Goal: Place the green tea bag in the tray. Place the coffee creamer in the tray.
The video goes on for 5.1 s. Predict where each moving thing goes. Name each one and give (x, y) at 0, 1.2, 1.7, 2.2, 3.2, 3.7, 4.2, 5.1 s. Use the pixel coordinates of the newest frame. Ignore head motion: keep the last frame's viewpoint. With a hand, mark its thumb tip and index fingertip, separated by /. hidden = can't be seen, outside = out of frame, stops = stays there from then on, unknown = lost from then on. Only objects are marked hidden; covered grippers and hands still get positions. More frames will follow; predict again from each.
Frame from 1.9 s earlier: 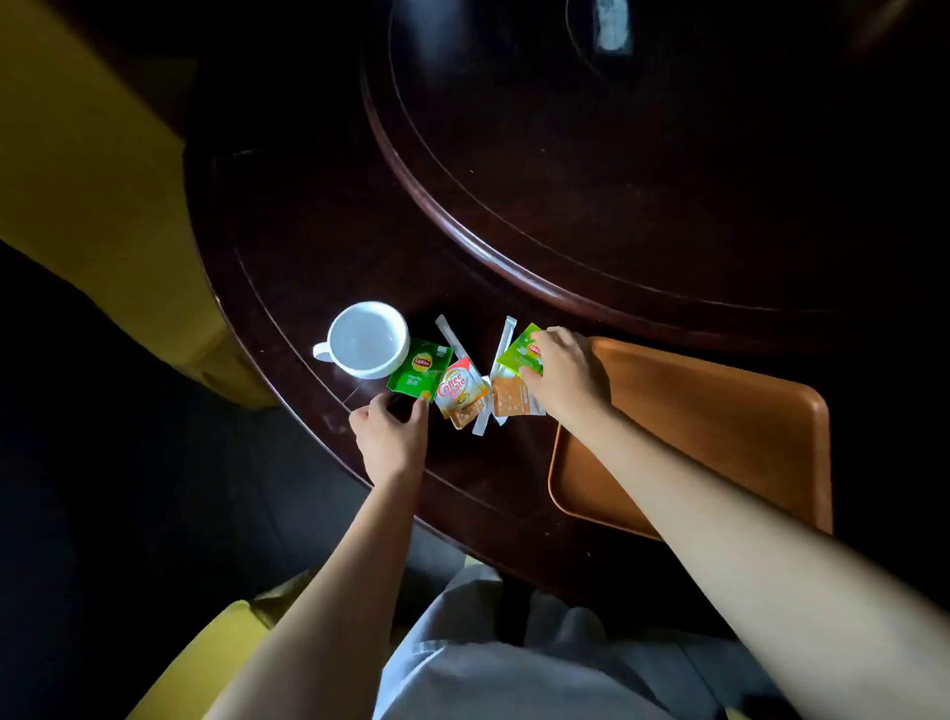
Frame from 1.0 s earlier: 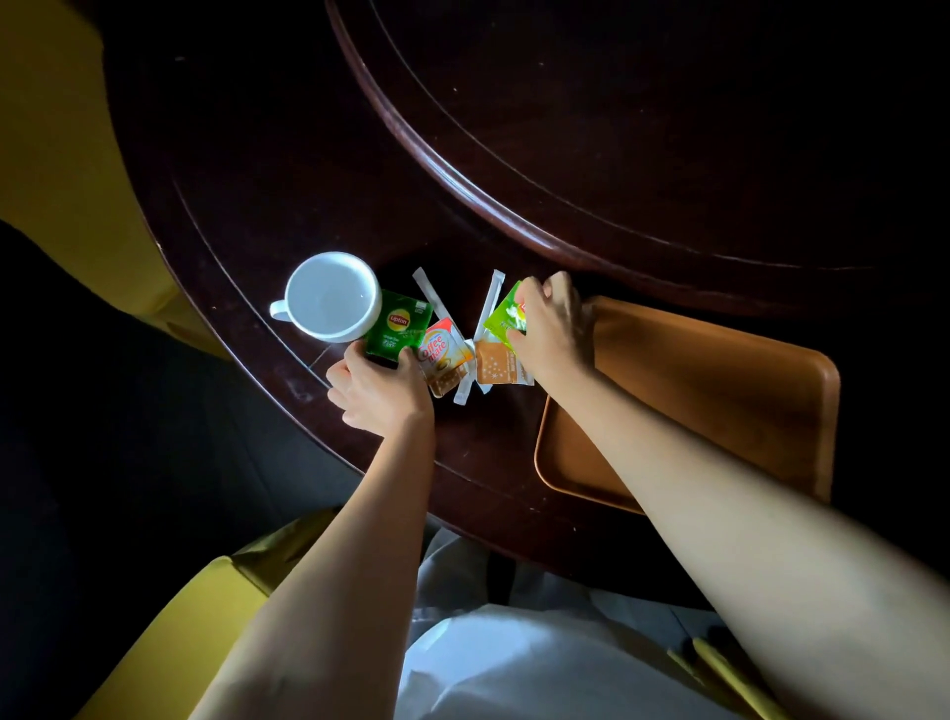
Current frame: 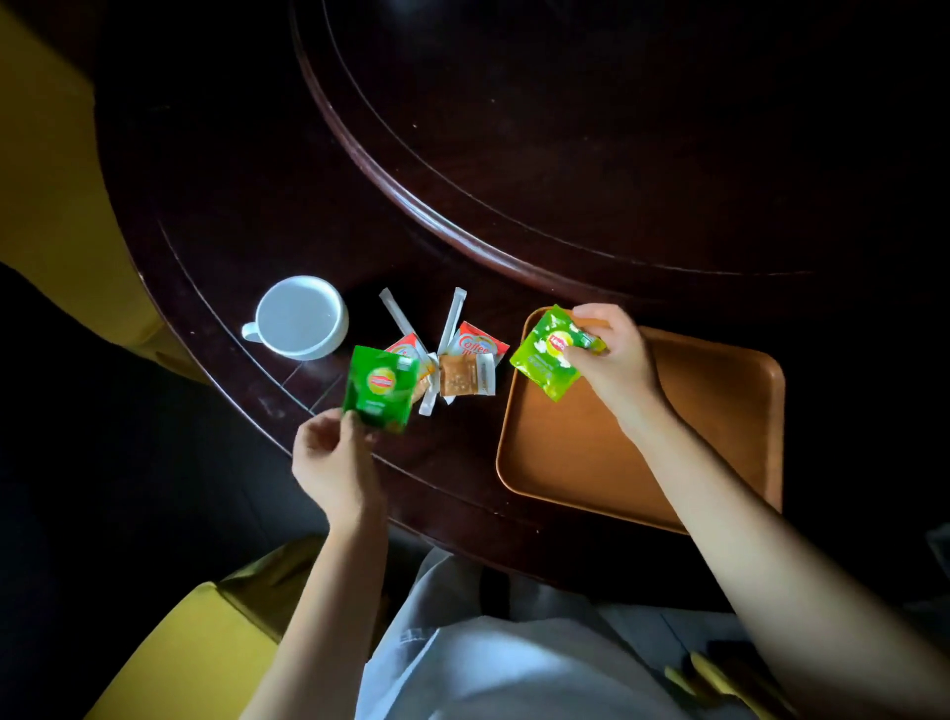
dark green tea bag: (382, 387) (561, 375) (558, 352) (560, 343) stops
light green tea bag: (557, 350) (608, 387) (610, 359) stops
red and white creamer packet: (408, 356) (408, 356) (408, 356) (408, 356) (401, 361) (394, 363) (390, 374) (482, 393)
red and white creamer packet: (477, 346) (477, 346) (477, 346) (477, 346) (471, 343) (470, 342) (470, 342) (575, 377)
left hand: (348, 415)/(350, 413) (566, 440)/(571, 389) (558, 414)/(566, 365) (562, 406)/(569, 356) (403, 379)/(378, 348) (402, 382)/(374, 357) (399, 390)/(371, 367) (458, 381)/(460, 384)
right hand: (563, 351)/(569, 316) (602, 441)/(607, 404) (599, 385)/(613, 355) (599, 379)/(614, 347) (473, 344)/(486, 329) (472, 347)/(486, 328) (468, 351)/(468, 320) (581, 366)/(573, 342)

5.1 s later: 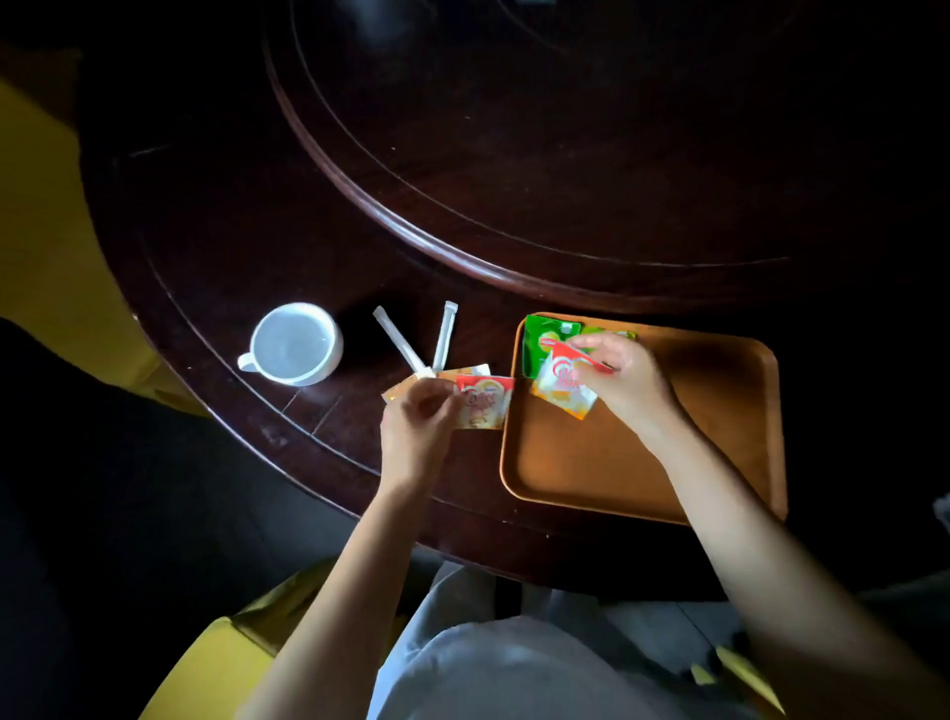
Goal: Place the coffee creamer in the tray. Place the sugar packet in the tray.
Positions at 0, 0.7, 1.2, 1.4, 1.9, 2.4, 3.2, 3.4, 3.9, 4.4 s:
red and white creamer packet: (481, 402) (544, 436) (546, 411) stops
red and white creamer packet: (572, 379) (615, 431) (607, 418) stops
brown sugar packet: (401, 390) (401, 390) (401, 390) (401, 390) (401, 390) (411, 394) (412, 405) (423, 420) (544, 467) (542, 464)
brown sugar packet: (465, 374) (465, 374) (465, 374) (465, 374) (465, 374) (462, 388) (465, 398) (493, 422) (603, 476) (604, 472)
left hand: (456, 393)/(459, 395) (545, 502)/(551, 455) (561, 481)/(544, 446) (574, 471)/(553, 425) (549, 472)/(536, 423) (409, 401)/(384, 369) (406, 412)/(403, 402) (417, 433)/(416, 414) (535, 458)/(528, 444) (540, 529)/(553, 483)
right hand: (576, 367)/(567, 344) (622, 462)/(613, 436) (602, 469)/(595, 433) (599, 472)/(596, 430) (584, 448)/(580, 421) (484, 405)/(483, 361) (493, 388)/(480, 383) (524, 418)/(508, 413) (633, 472)/(622, 460) (607, 521)/(599, 485)

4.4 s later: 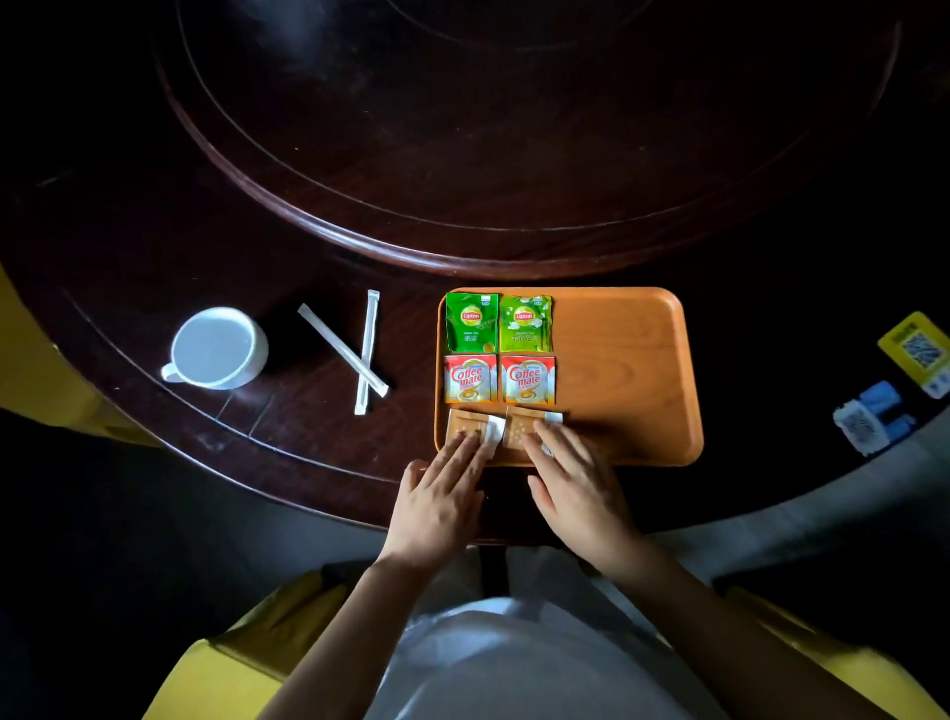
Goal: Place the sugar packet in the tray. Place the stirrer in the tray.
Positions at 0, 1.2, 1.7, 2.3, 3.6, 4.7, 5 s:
white wrapped stirrer: (367, 352) (367, 352) (364, 345) (384, 340) (590, 373) (584, 377) (581, 377)
white wrapped stirrer: (343, 350) (343, 350) (339, 349) (342, 346) (632, 374) stops
left hand: (475, 490)/(485, 447) (372, 422)/(366, 412) (365, 384)/(347, 383) (358, 379)/(349, 380) (589, 402)/(585, 413) (604, 426)/(607, 365) (605, 427)/(608, 363)
right hand: (537, 473)/(530, 443) (472, 415)/(469, 401) (369, 370)/(383, 358) (373, 374)/(378, 372) (645, 407)/(643, 413) (647, 435)/(641, 377) (646, 435)/(641, 379)

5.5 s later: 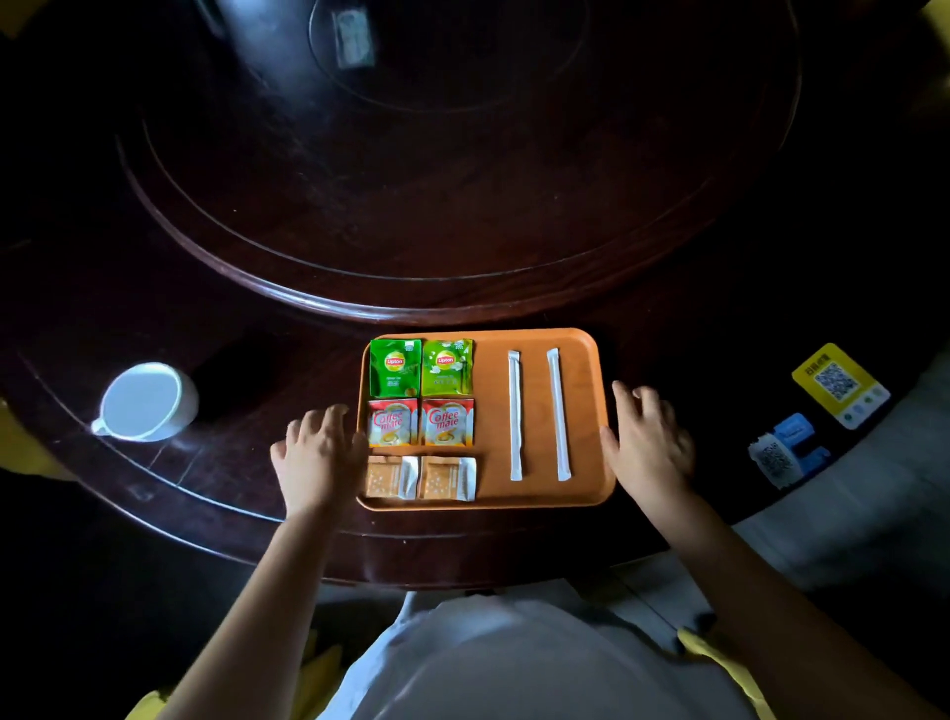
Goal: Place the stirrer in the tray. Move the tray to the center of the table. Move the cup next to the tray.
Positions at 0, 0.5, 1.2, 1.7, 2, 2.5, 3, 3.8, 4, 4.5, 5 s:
orange-brown tray: (485, 419) (484, 419) (436, 422) (445, 300) (445, 222) (434, 211) stops
left hand: (358, 433)/(345, 422) (356, 437)/(360, 431) (284, 444)/(293, 421) (293, 324)/(305, 306) (302, 244)/(308, 228) (315, 234)/(318, 222) (321, 231)/(324, 219) (296, 366)/(298, 374) (294, 434)/(289, 408) (162, 433)/(103, 406) (106, 425)/(121, 424)
right hand: (604, 424)/(622, 379) (610, 428)/(607, 410) (583, 435)/(584, 412) (586, 305)/(589, 288) (572, 228)/(577, 213) (550, 215)/(552, 198) (550, 212)/(553, 198) (437, 324)/(429, 331) (387, 392)/(377, 367) (365, 397)/(363, 356) (365, 396)/(361, 355)

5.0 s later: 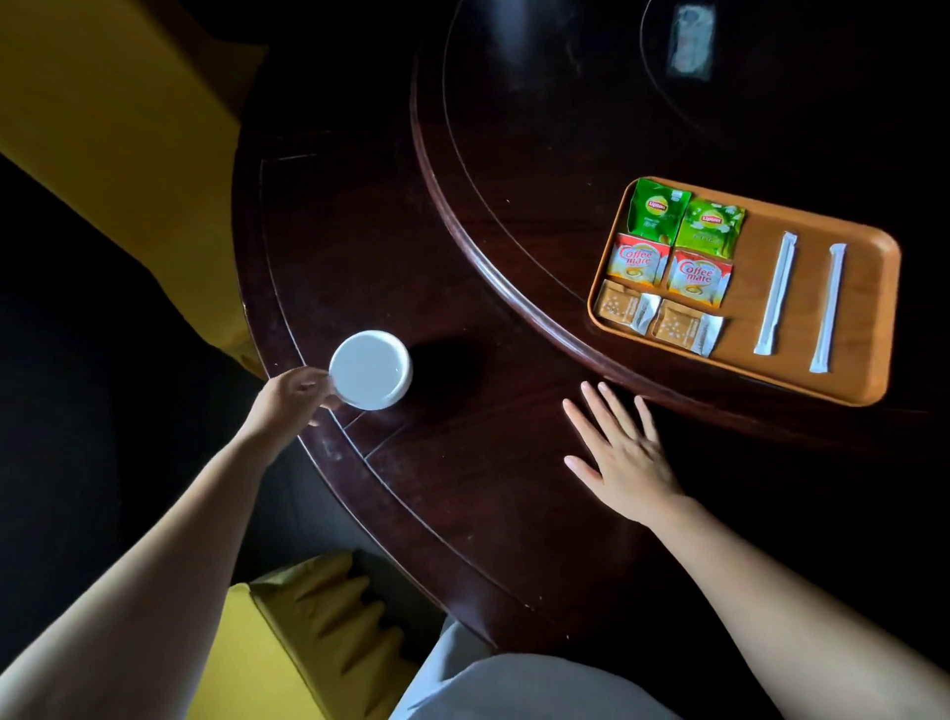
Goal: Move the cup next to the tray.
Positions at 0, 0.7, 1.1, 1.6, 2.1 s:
white cup: (370, 370) (398, 347) (491, 244) (561, 218) (567, 216)
left hand: (332, 380)/(342, 383) (364, 382)/(378, 383) (439, 252)/(448, 257) (516, 207)/(525, 214) (523, 203)/(532, 206)

